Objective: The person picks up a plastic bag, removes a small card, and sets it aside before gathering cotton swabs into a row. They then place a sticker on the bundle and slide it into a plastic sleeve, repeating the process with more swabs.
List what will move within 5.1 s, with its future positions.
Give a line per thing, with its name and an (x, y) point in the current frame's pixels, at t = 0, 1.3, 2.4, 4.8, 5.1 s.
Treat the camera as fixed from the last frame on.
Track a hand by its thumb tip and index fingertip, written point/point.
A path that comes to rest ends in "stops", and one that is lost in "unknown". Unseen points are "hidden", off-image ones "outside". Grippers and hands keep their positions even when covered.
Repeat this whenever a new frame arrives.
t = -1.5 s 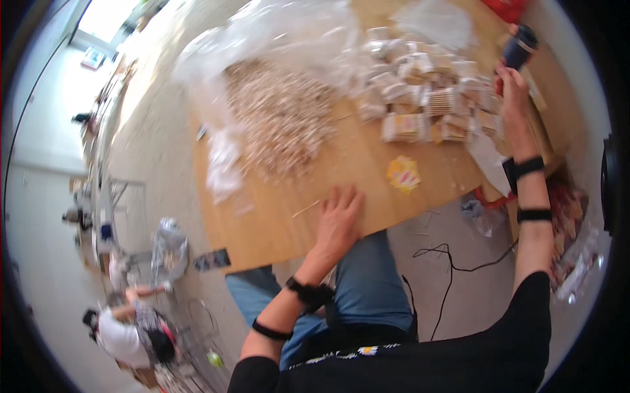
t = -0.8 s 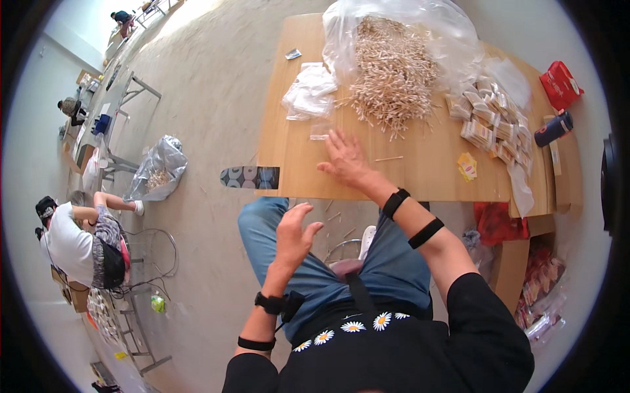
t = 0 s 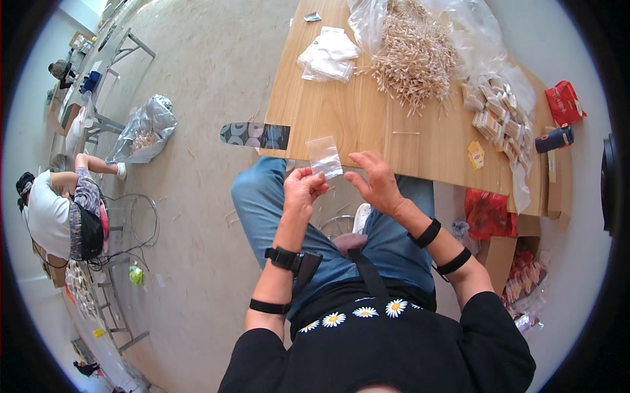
small clear plastic bag: (324, 157) (200, 153) (205, 133) (207, 130) (211, 129)
left hand: (321, 173)/(314, 169) (214, 147)/(214, 157) (217, 130)/(215, 136) (222, 128)/(220, 135) (230, 130)/(227, 134)
right hand: (347, 176)/(351, 157) (342, 148)/(352, 151) (343, 149)/(352, 153) unknown

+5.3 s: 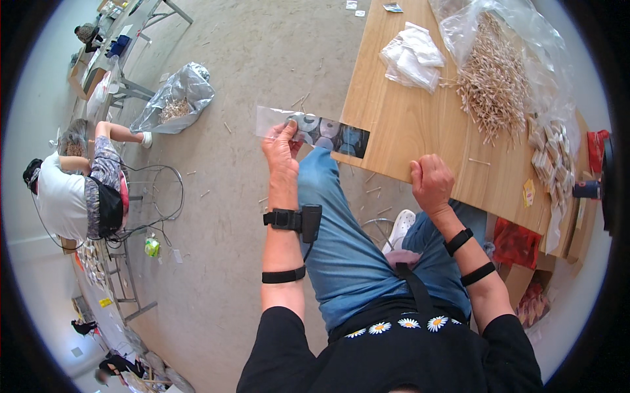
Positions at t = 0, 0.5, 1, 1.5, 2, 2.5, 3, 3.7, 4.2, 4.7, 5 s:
small clear plastic bag: (278, 122) (311, 129) (321, 130) stops
small bunch of cotton swabs: hidden hidden hidden hidden (448, 151) (444, 152) (431, 155) stops
left hand: (293, 119)/(289, 122) (329, 132)/(321, 130) (308, 160)/(302, 159) (437, 193)/(440, 151) (438, 195)/(441, 153) (437, 196)/(440, 156) (435, 199)/(438, 156) (433, 197)/(439, 156) (433, 198)/(438, 157) (434, 201)/(437, 154) (435, 203)/(443, 150)
right hand: (414, 163)/(422, 168) (414, 163)/(422, 169) (469, 153)/(472, 153) (479, 133)/(483, 139) (457, 150)/(459, 149) (456, 161)/(457, 160) (445, 153)/(447, 151) (462, 154)/(463, 152) (449, 156)/(451, 151) (463, 150)/(465, 147) (474, 149)/(477, 148)

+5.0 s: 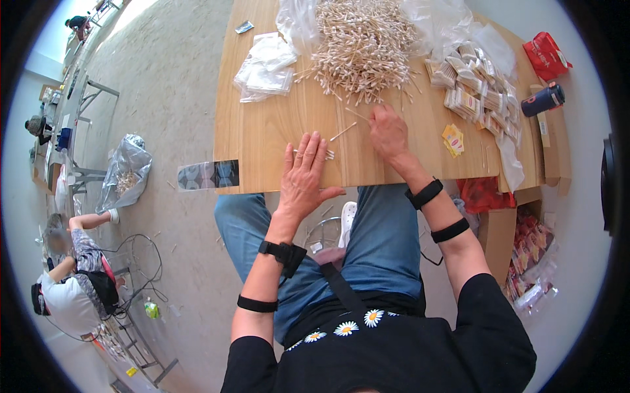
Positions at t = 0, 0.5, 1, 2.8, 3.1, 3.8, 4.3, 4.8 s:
right hand: (371, 122)/(373, 119) (350, 124)/(352, 121) (328, 92)/(331, 85) (337, 108)/(337, 107) (345, 127)/(346, 124) (337, 114)/(338, 111) (337, 127)/(338, 122) (337, 132)/(337, 128)

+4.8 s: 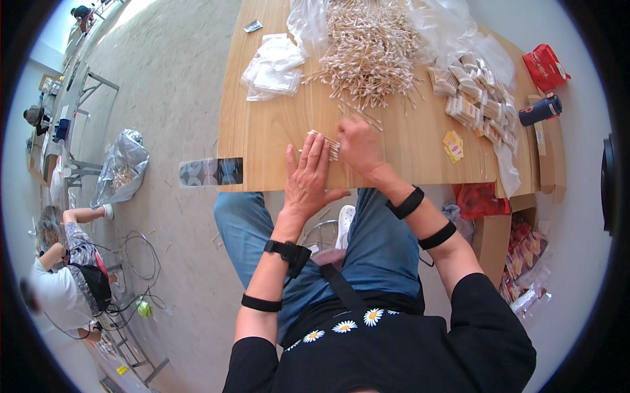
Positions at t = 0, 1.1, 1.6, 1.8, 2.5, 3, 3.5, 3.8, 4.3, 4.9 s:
small bunch of cotton swabs: (321, 147) (322, 149) (323, 148) (324, 147) (323, 147) (322, 145) (325, 143) (329, 149) (298, 164) (294, 159)
left hand: (348, 195)/(325, 141) (347, 197)/(327, 138) (347, 197)/(327, 138) (346, 196)/(327, 138) (346, 196)/(327, 138) (345, 195)/(326, 137) (335, 202)/(323, 136) (327, 199)/(330, 132) (307, 198)/(296, 153) (299, 188)/(288, 147)
right hand: (340, 135)/(340, 131) (350, 132)/(350, 127) (341, 141)/(340, 137) (356, 134)/(357, 131) (346, 139)/(343, 137) (342, 136)/(340, 134) (333, 175)/(341, 131) (331, 194)/(337, 137) (313, 204)/(307, 154) (424, 144)/(436, 142)

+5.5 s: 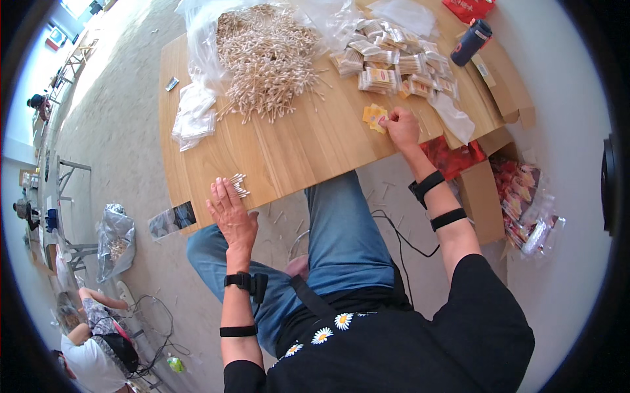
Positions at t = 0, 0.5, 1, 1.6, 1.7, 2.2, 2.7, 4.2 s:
small yellow label card: (380, 122) (387, 113) (352, 121) (303, 148) stops
left hand: (254, 214)/(225, 180) (255, 215)/(225, 180) (258, 210)/(227, 179) (256, 205)/(233, 177) (252, 201)/(231, 176) (251, 221)/(213, 188) (250, 221)/(214, 188) (249, 219)/(216, 183)
right hand: (380, 121)/(391, 122) (391, 112)/(392, 111) (355, 117)/(353, 114) (275, 219)/(253, 170) (268, 217)/(244, 173) unknown

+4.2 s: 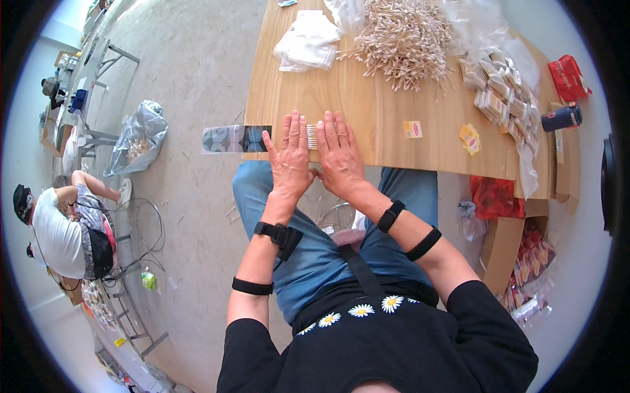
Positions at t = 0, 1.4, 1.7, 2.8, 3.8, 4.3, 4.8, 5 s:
left hand: (316, 171)/(303, 120) (310, 160)/(309, 122) (310, 159)/(309, 125) (310, 173)/(301, 147) (313, 171)/(302, 141) (312, 169)/(301, 137) stops

